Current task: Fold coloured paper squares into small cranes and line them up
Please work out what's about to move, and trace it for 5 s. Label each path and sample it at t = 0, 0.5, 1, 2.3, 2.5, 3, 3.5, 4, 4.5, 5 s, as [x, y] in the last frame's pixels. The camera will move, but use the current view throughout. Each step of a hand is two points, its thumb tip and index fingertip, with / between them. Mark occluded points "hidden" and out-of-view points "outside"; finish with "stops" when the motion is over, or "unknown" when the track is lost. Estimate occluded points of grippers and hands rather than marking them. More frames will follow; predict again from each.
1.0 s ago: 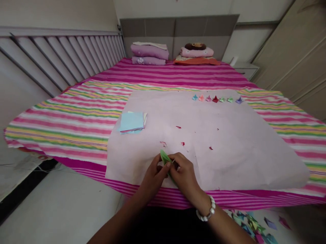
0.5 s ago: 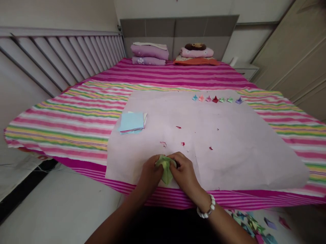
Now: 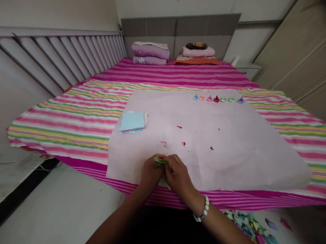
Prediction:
light green origami paper: [162, 163] [163, 163] [170, 167] [178, 169] [177, 170] [174, 171] [168, 159] [170, 165] [171, 165] [169, 165]
left hand: [164, 163]/[167, 159] [164, 162]/[168, 160] [164, 163]/[170, 158] [173, 172]/[171, 157] [174, 190]/[179, 164] [169, 174]/[174, 177] [169, 170]/[171, 167] [173, 176]/[173, 175] [174, 178]/[174, 177] [173, 173]/[176, 173]
right hand: [168, 165]/[160, 161] [171, 163]/[163, 161] [176, 160]/[172, 159] [176, 163]/[175, 164] [175, 162]/[175, 163] [174, 166]/[173, 166] [180, 176]/[174, 158] [175, 175]/[174, 173] [179, 159]/[173, 162] [174, 165]/[168, 167]

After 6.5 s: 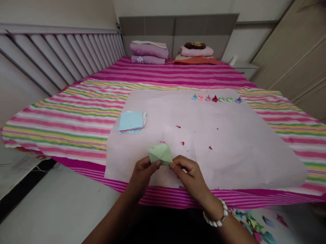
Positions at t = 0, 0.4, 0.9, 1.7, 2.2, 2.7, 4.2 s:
light green origami paper: [161, 154] [160, 156] [159, 156] [162, 157] [163, 157] [163, 156] [162, 161]
right hand: [170, 163]/[172, 172] [172, 166]/[169, 173] [169, 166]/[171, 167] [171, 164]/[172, 166] [171, 163]/[175, 171] [167, 168]/[173, 175] [169, 169]/[172, 160]

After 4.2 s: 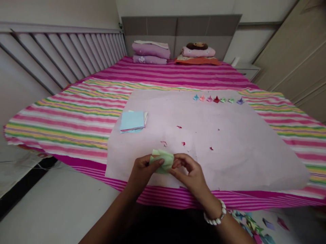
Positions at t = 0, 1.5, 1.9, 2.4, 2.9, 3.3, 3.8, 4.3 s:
light green origami paper: [162, 161] [167, 164] [167, 165] [166, 165] [169, 163] [169, 162] [166, 163] [159, 156]
left hand: [165, 161]/[166, 163] [166, 163]/[163, 164] [169, 168]/[169, 169] [170, 173]/[165, 159] [166, 171]/[169, 170] [168, 170]/[173, 165] [167, 168]/[171, 165] [158, 157]/[160, 154]
right hand: [170, 169]/[173, 160] [172, 165]/[173, 161] [171, 166]/[165, 163] [175, 163]/[169, 164] [182, 161]/[172, 162] [172, 174]/[168, 163] [168, 174]/[163, 161] [170, 165]/[171, 167]

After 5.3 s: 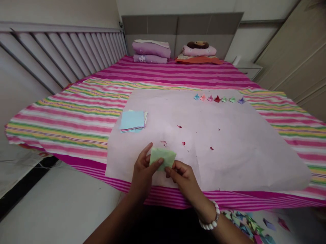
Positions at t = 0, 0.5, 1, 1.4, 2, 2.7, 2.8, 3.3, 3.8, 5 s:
light green origami paper: [163, 158] [166, 156] [167, 156] [159, 163] [163, 167] [162, 169] [162, 169] [165, 163] [173, 156] [171, 163]
left hand: [163, 159]/[153, 146] [168, 162]/[167, 172] [169, 173]/[170, 160] [166, 172]/[157, 141] [166, 173]/[167, 172] [170, 171]/[170, 150] [169, 169]/[169, 154] [153, 151]/[147, 137] [166, 167]/[158, 155] [165, 167]/[161, 165]
right hand: [166, 167]/[170, 176] [168, 166]/[169, 174] [168, 167]/[171, 176] [165, 172]/[175, 182] [168, 176]/[178, 185] [169, 177]/[180, 184] [169, 177]/[180, 184] [170, 171]/[176, 180] [173, 165]/[173, 172] [178, 170]/[181, 159]

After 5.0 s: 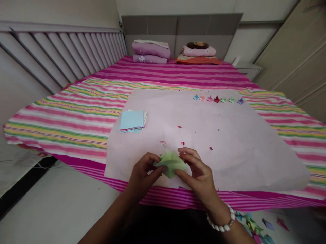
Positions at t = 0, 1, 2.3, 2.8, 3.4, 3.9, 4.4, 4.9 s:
left hand: [164, 168]/[160, 165] [164, 168]/[163, 156] [163, 166]/[167, 162] [169, 171]/[169, 168] [163, 168]/[168, 169] [168, 172]/[170, 168] [171, 173]/[162, 149] [171, 168]/[171, 167]
right hand: [177, 170]/[179, 159] [176, 169]/[178, 165] [173, 169]/[176, 162] [172, 169]/[174, 165] [178, 171]/[176, 170] [182, 165]/[176, 169] [172, 168]/[174, 158] [169, 171]/[173, 166]

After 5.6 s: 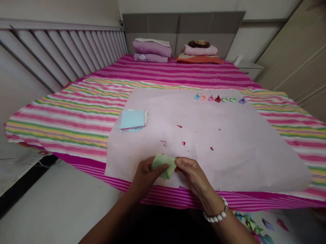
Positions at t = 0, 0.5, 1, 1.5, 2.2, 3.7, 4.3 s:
left hand: [169, 165]/[168, 167] [167, 163]/[165, 168] [162, 166]/[159, 159] [163, 168]/[161, 162] [164, 167]/[164, 166] [167, 166]/[164, 165] [165, 167]/[166, 161]
right hand: [174, 161]/[174, 167] [175, 160]/[177, 165] [172, 162]/[177, 163] [173, 162]/[172, 160] [169, 167]/[168, 164] [170, 166]/[174, 167] [169, 167]/[169, 162]

